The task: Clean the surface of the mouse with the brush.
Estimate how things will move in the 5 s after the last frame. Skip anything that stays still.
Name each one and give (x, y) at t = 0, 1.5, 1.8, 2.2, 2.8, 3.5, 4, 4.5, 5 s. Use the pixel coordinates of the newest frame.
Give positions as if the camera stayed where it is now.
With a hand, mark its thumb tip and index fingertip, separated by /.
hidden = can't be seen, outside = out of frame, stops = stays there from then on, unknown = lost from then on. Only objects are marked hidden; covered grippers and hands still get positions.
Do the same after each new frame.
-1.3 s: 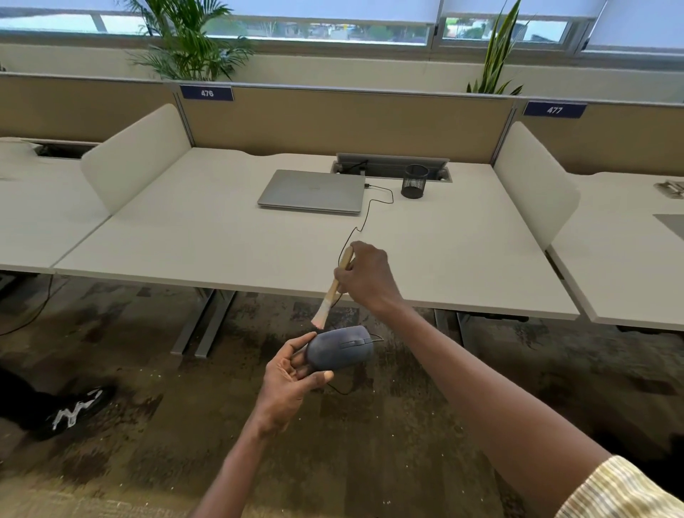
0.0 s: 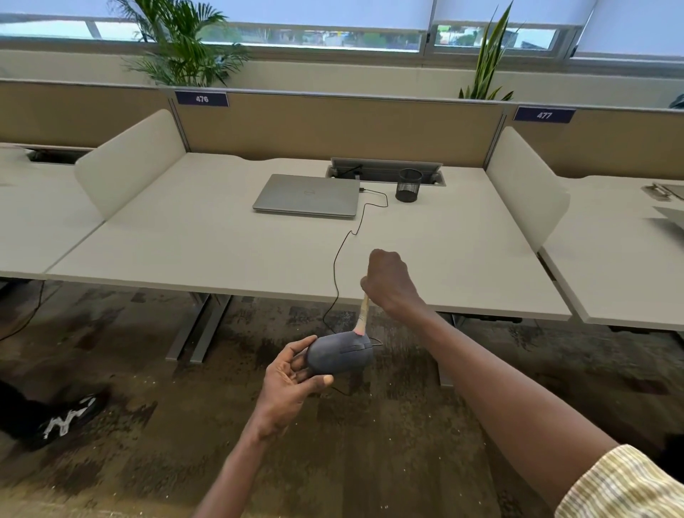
dark gray wired mouse: (340, 351) (326, 339) (326, 333) (326, 328) (322, 324) (326, 325) (321, 331) (314, 337) (311, 319)
small wooden-handled brush: (366, 304) (366, 295) (371, 292) (364, 291) (356, 307) (340, 301) (319, 320) (299, 324) (303, 330)
left hand: (330, 385)/(315, 342) (318, 370)/(302, 331) (317, 362)/(300, 327) (318, 357)/(301, 322) (316, 352)/(298, 317) (320, 353)/(302, 317) (324, 354)/(305, 319) (320, 347)/(302, 316) (325, 342)/(304, 314)
right hand: (375, 279)/(373, 276) (380, 285)/(371, 274) (391, 284)/(380, 276) (383, 284)/(371, 280) (370, 298)/(359, 300) (353, 292)/(344, 294) (330, 313)/(321, 315) (315, 326)/(299, 329) (320, 326)/(302, 336)

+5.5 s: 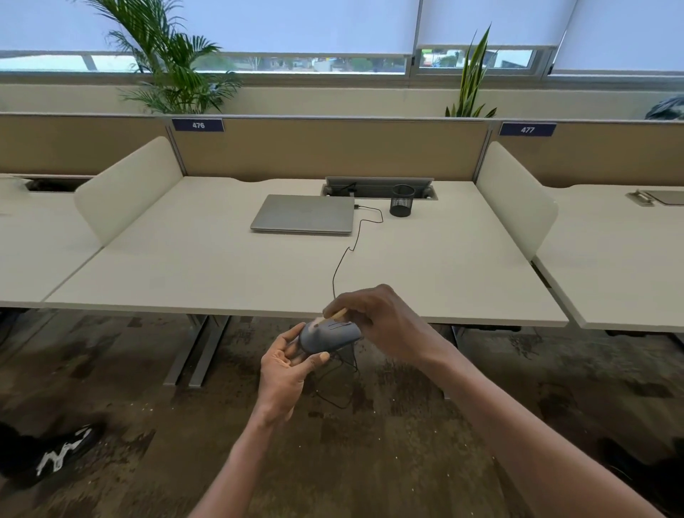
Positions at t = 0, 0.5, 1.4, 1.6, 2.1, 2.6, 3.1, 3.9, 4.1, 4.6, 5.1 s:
dark gray wired mouse: (328, 335) (326, 331) (323, 328) (329, 326) (321, 319) (318, 320) (326, 322) (320, 321) (326, 323) (314, 335) (317, 326)
small wooden-handled brush: (332, 318) (351, 316) (374, 304) (369, 294) (363, 317) (375, 315) (395, 302) (380, 298) (358, 288) (303, 324) (347, 336)
left hand: (325, 361)/(307, 329) (321, 356)/(302, 325) (315, 355)/(297, 323) (319, 354)/(302, 321) (315, 346)/(295, 317) (311, 346)/(291, 318) (314, 349)/(298, 316) (312, 348)/(295, 314) (317, 349)/(299, 315) (316, 347)/(297, 317) (318, 350)/(294, 318)
right hand: (347, 313)/(327, 314) (369, 315)/(347, 314) (396, 301)/(379, 298) (387, 291)/(372, 287) (373, 317)/(372, 309) (386, 317)/(390, 309) (409, 295)/(409, 294) (407, 289)/(391, 281) (375, 282)/(367, 275) (315, 325)/(305, 323) (364, 320)/(350, 322)

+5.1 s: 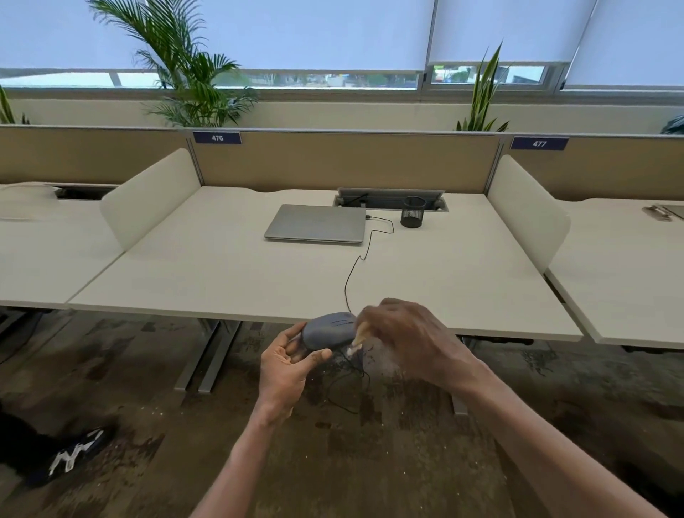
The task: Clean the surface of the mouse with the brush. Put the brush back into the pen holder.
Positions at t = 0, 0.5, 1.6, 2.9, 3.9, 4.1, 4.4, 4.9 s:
dark gray wired mouse: (329, 331) (338, 336) (336, 327) (406, 303) (380, 221) (381, 221) (387, 217) (400, 223)
small wooden-handled brush: (359, 341) (329, 300) (404, 298) (502, 297) (453, 214) (446, 202) (438, 181) (423, 189)
left hand: (330, 355)/(307, 323) (333, 365)/(314, 328) (329, 355)/(309, 322) (416, 324)/(378, 307) (391, 232)/(366, 231) (390, 232)/(367, 229) (397, 228)/(377, 223) (411, 234)/(390, 228)
right hand: (375, 326)/(362, 327) (338, 280)/(339, 279) (420, 287)/(424, 283) (516, 288)/(522, 281) (470, 209)/(463, 209) (460, 199)/(456, 199) (450, 177)/(447, 178) (433, 178)/(429, 184)

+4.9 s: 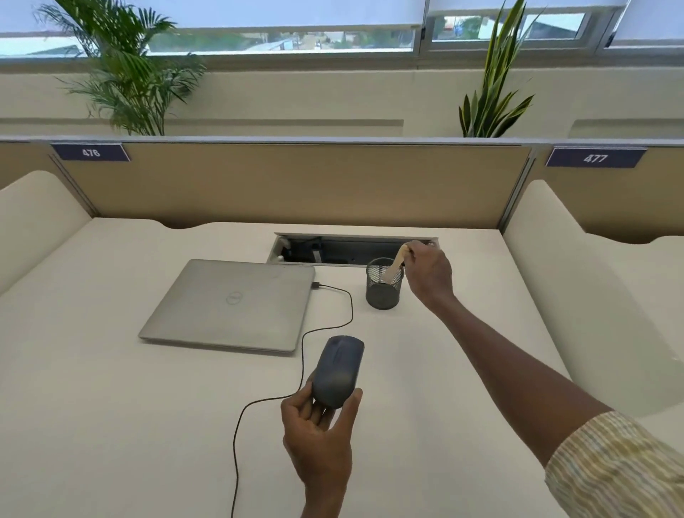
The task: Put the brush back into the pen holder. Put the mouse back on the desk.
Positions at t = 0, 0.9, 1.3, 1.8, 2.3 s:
dark gray wired mouse: (338, 371) (351, 374) (350, 370) (361, 374) (388, 424)
small wooden-handled brush: (395, 265) (385, 277) stops
left hand: (357, 398)/(316, 387) (376, 407)/(334, 389) (369, 397)/(331, 385) (383, 402)/(346, 390) (372, 446)/(382, 426)
right hand: (413, 248)/(407, 255) (398, 258)/(392, 251) (398, 267)/(399, 260) (370, 374)/(368, 379) (401, 435)/(391, 422)

